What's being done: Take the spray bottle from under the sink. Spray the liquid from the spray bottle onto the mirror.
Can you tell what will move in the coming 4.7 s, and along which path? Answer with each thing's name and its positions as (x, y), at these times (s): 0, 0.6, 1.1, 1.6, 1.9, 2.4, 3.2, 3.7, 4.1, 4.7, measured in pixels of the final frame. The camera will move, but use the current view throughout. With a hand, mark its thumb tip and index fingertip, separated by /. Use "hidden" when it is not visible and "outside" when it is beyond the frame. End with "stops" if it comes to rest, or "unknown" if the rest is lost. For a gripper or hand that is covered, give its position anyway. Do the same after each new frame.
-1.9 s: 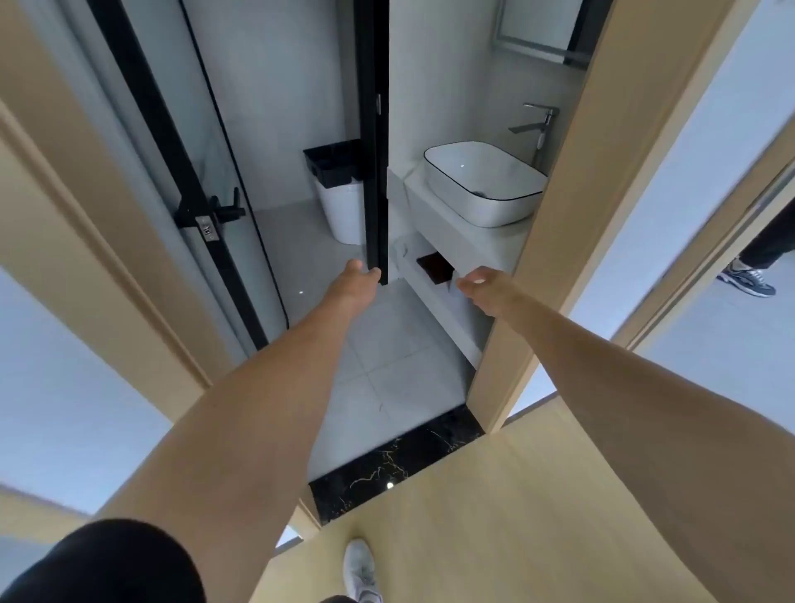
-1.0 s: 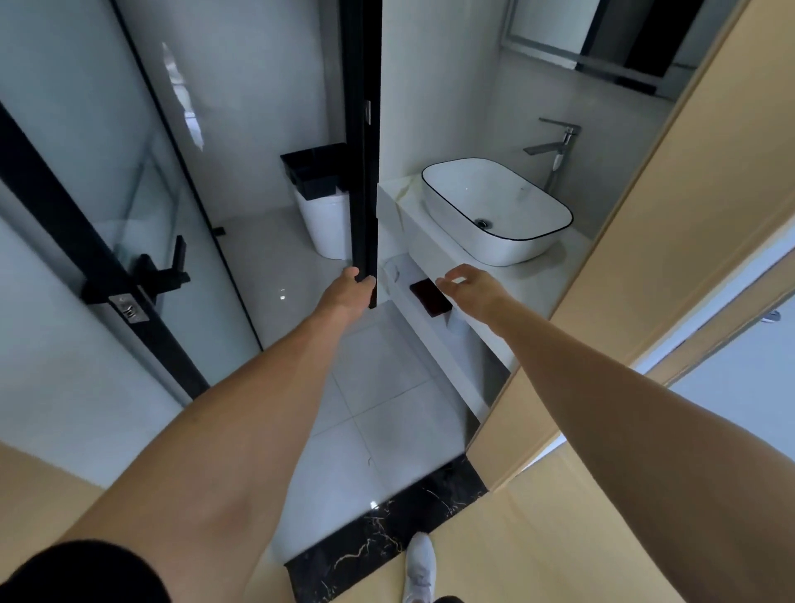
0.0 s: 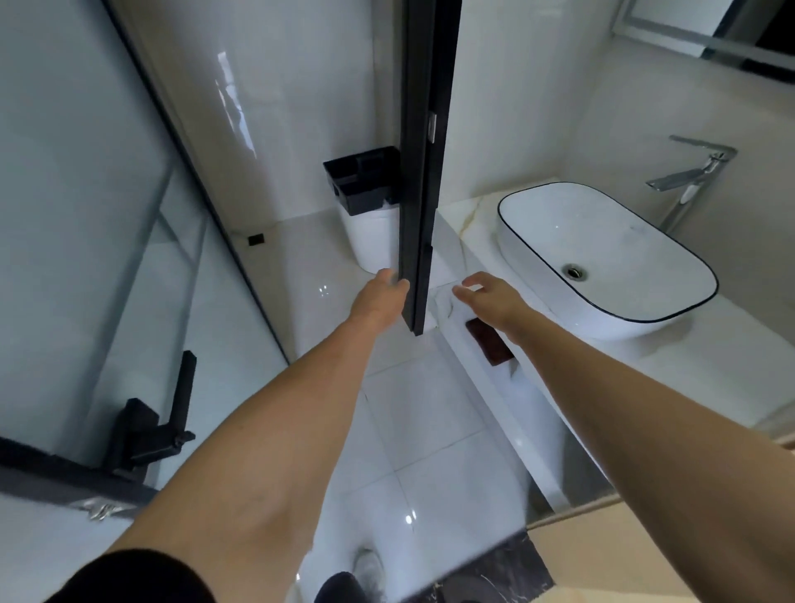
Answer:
white spray bottle with green trigger: (528, 375) (528, 375) (528, 375) (528, 375) (530, 371) (522, 380) (408, 340) (372, 290) (378, 168) outside
left hand: (400, 279)/(392, 273) (406, 294)/(403, 288) (445, 335)/(446, 326) (504, 355)/(510, 351) (515, 356)/(528, 361) (495, 347)/(514, 365) (374, 319)/(394, 332) (350, 290)/(359, 288) (347, 168)/(364, 167) outside
right hand: (452, 285)/(462, 286) (450, 313)/(456, 311) (468, 358)/(476, 352) (522, 372)/(551, 380) (521, 364)/(549, 369) (531, 377)/(539, 378) (418, 333)/(411, 330) (374, 281)/(373, 274) (377, 158)/(378, 145) outside

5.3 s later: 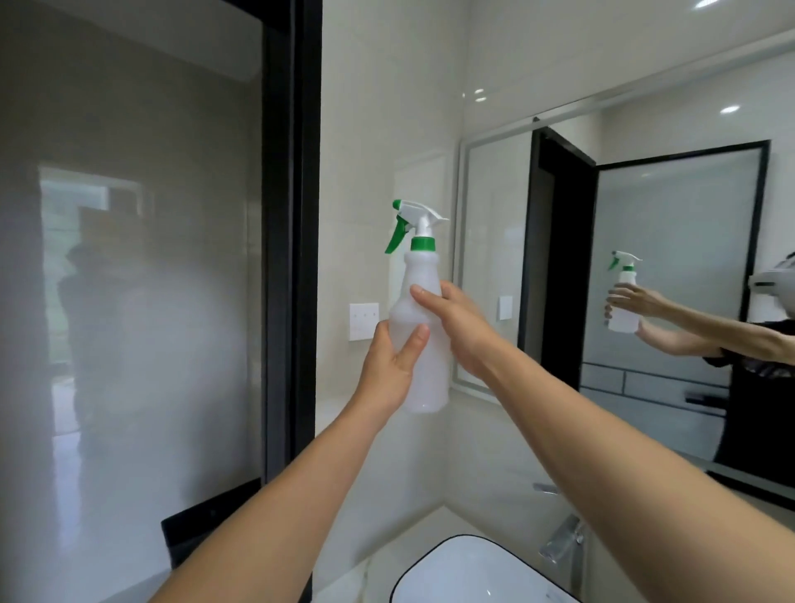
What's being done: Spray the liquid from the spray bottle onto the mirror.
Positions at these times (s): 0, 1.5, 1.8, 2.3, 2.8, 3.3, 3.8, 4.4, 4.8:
white spray bottle with green trigger: (420, 317) (576, 340) (558, 338) (544, 349) (534, 347) (539, 339) (525, 294) (490, 280) (480, 298)
left hand: (428, 321)/(414, 319) (540, 234)/(549, 245) (539, 235)/(545, 243) (532, 254)/(526, 269) (519, 256)/(516, 272) (528, 277)/(526, 262) (544, 304)/(530, 283) (505, 251)/(492, 235) (496, 263)/(488, 248)
right hand: (410, 289)/(411, 295) (573, 292)/(567, 306) (553, 290)/(548, 307) (540, 303)/(536, 320) (531, 305)/(524, 320) (533, 294)/(536, 299) (513, 253)/(526, 256) (480, 309)/(488, 271) (463, 328)/(492, 293)

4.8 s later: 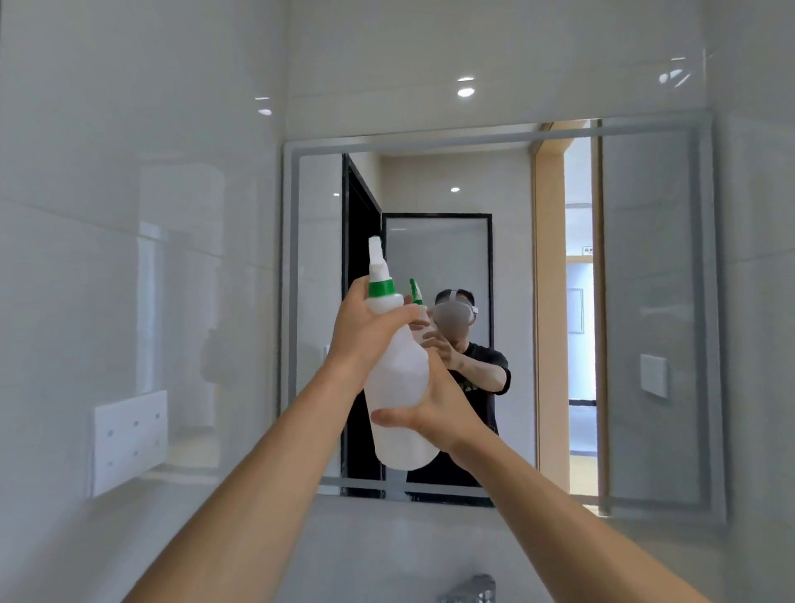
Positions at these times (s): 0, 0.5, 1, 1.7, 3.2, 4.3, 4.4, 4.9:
white spray bottle with green trigger: (396, 364) (368, 355) (354, 352) (424, 348) (549, 348) (637, 389) (642, 397) (659, 419)
left hand: (427, 310)/(396, 285) (394, 292)/(369, 274) (368, 299)/(353, 286) (441, 296)/(427, 282) (587, 306)/(568, 267) (681, 344)/(662, 306) (686, 354)/(661, 319) (698, 375)/(672, 344)
right hand: (370, 418)/(397, 353) (346, 410)/(370, 350) (331, 411)/(355, 351) (395, 402)/(424, 337) (512, 396)/(554, 346) (594, 439)/(643, 386) (601, 450)/(649, 398) (616, 473)/(667, 418)

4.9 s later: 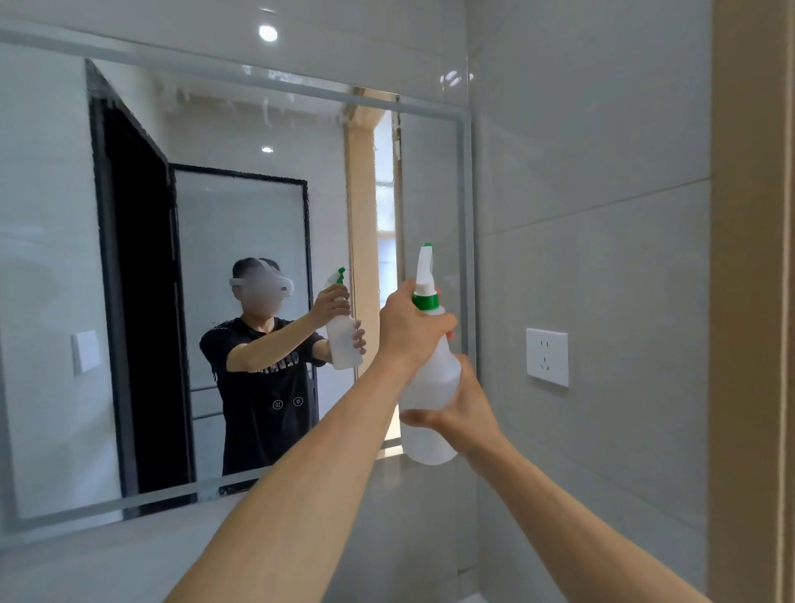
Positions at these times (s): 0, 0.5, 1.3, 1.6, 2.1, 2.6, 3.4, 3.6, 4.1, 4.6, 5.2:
white spray bottle with green trigger: (429, 364) (432, 403) (428, 455) (428, 490) (435, 550) (413, 567) (286, 586) (265, 585) outside outside (58, 501)
left hand: (453, 324)/(437, 301) (458, 366)/(442, 333) (451, 421)/(437, 387) (455, 442)/(439, 416) (455, 500)/(440, 479) (434, 519)/(418, 491) (301, 531)/(285, 503) (278, 531)/(261, 497) (187, 561)/(162, 524) outside/(79, 579) (77, 443)/(56, 410)
right hand: (398, 417)/(436, 363) (404, 457)/(438, 402) (403, 511)/(435, 452) (404, 548)/(435, 485) outside/(440, 546) outside/(418, 560) outside/(298, 570) outside/(276, 566) outside/(188, 602) outside outside/(82, 498)

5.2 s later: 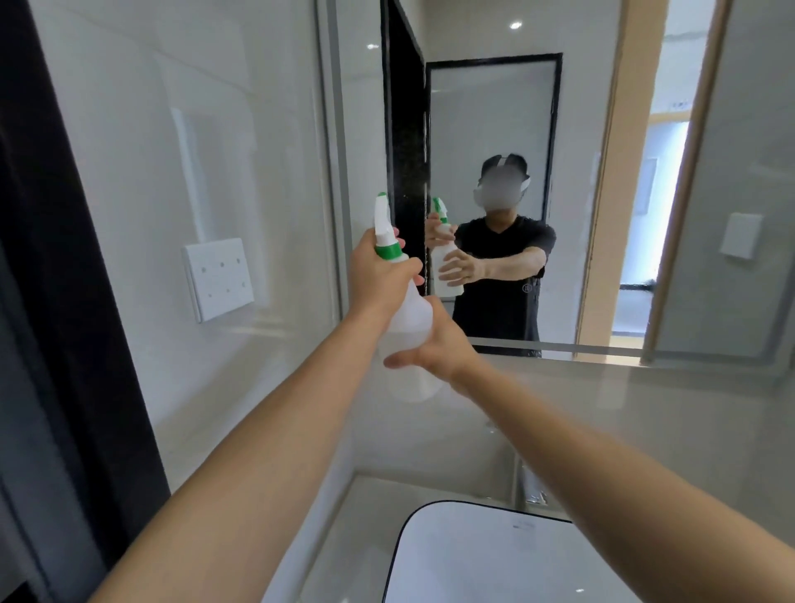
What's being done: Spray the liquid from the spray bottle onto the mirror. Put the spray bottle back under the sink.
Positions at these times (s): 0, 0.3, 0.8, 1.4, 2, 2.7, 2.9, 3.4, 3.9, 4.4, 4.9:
white spray bottle with green trigger: (402, 308) (410, 302) (475, 274) (536, 289) (662, 277) (735, 303) (784, 341) outside outside outside outside
left hand: (413, 273)/(401, 249) (428, 261)/(413, 242) (494, 234)/(487, 201) (559, 248)/(543, 226) (691, 233)/(672, 207) (781, 236)/(726, 210) (711, 296)/(766, 320) outside outside outside outside
right hand: (386, 363)/(410, 313) (392, 355)/(418, 305) (449, 329)/(476, 274) (500, 340)/(537, 288) (605, 330)/(652, 281) (676, 366)/(714, 310) (721, 407)/(765, 347) outside outside outside outside

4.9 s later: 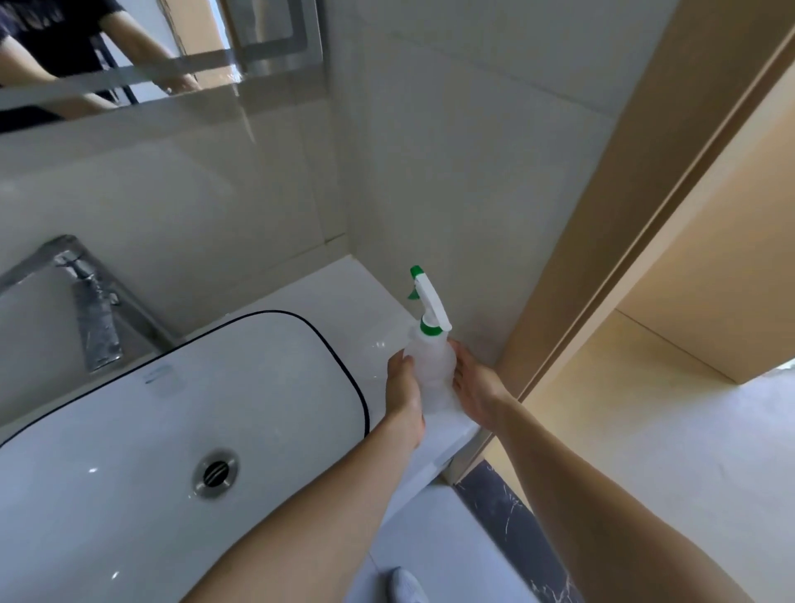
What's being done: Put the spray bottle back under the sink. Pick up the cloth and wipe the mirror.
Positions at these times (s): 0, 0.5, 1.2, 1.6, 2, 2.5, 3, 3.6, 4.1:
white spray bottle with green trigger: (432, 356) (437, 358) (430, 371) (430, 371) (430, 371) (430, 371) hidden hidden hidden
left hand: (410, 357)/(414, 349) (409, 357)/(406, 346) (354, 255)/(354, 230) (322, 258)/(325, 218) (482, 478)/(494, 407) outside/(491, 591) (359, 566)/(366, 540) (274, 544)/(274, 520) (248, 583)/(243, 559)
right hand: (454, 345)/(432, 345) (458, 346)/(447, 335) (485, 268)/(476, 243) (515, 302)/(501, 266) (639, 550)/(629, 492) outside (437, 594)/(443, 572) (322, 538)/(323, 515) (305, 550)/(308, 529)

